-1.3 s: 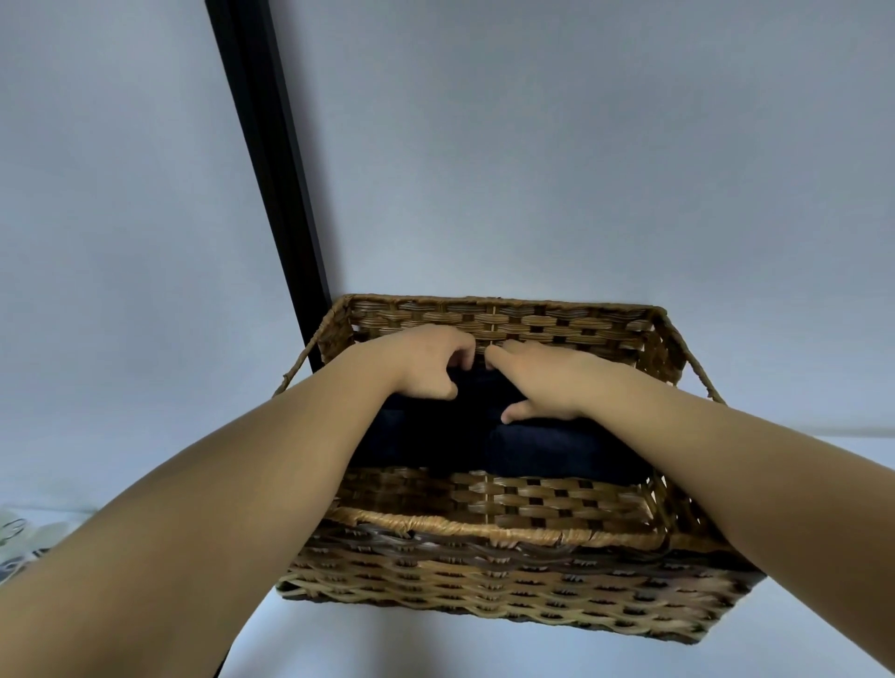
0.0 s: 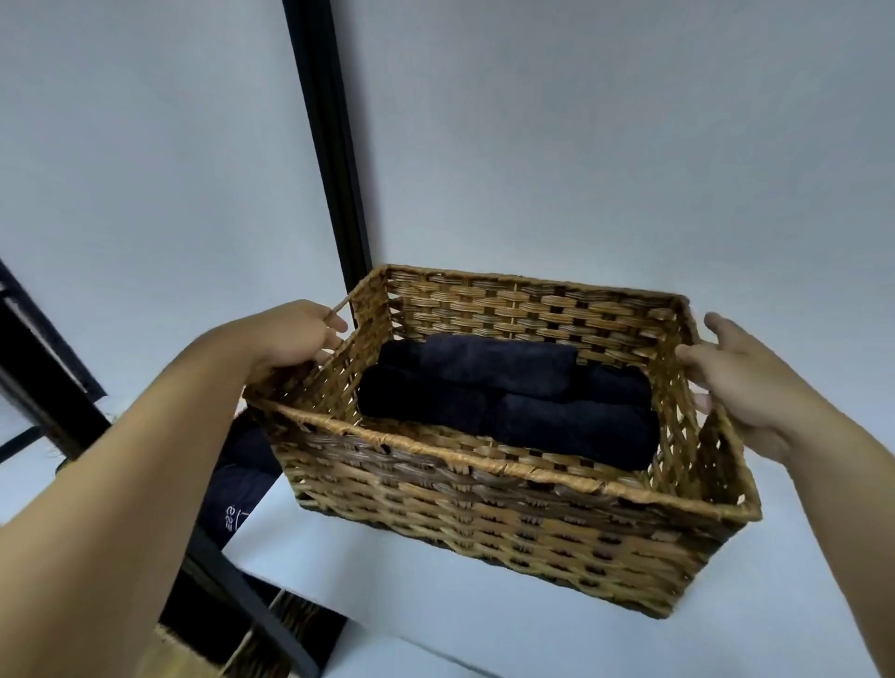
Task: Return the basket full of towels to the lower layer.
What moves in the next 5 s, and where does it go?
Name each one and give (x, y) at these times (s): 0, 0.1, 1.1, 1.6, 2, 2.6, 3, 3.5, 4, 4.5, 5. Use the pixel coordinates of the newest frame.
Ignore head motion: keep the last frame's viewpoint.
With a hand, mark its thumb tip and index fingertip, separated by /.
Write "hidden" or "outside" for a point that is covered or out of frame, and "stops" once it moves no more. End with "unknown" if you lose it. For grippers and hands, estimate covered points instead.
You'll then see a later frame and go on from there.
brown wicker basket: (496, 440) (499, 445) outside hidden hidden outside outside outside outside outside outside
rolled navy towel: (496, 365) (500, 370) outside hidden hidden outside outside outside outside outside outside
left hand: (325, 341)/(346, 340) (327, 358)/(348, 362) outside/(264, 666) outside unknown
right hand: (678, 358)/(686, 317) (693, 360)/(673, 343) unknown

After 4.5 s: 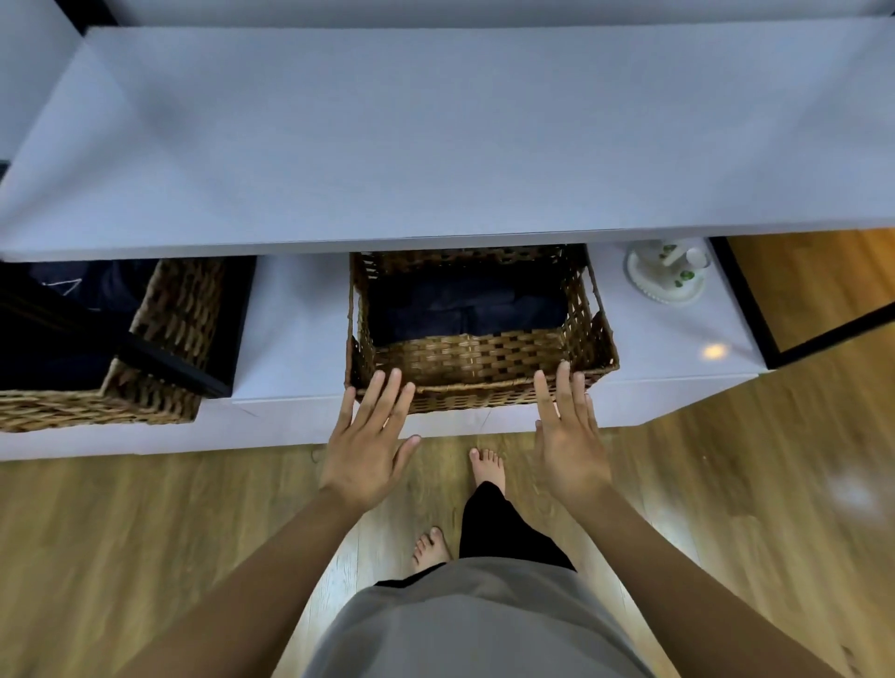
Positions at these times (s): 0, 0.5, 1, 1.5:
brown wicker basket: (477, 333) (476, 312) (474, 292) (475, 289)
rolled navy towel: (468, 296) (473, 274) hidden hidden
left hand: (415, 432)/(404, 384) (423, 387)/(403, 341) (424, 337)/(405, 297) (428, 329)/(407, 284)
right hand: (551, 429)/(550, 370) (538, 390)/(542, 336) (532, 344)/(530, 293) (528, 334)/(529, 279)

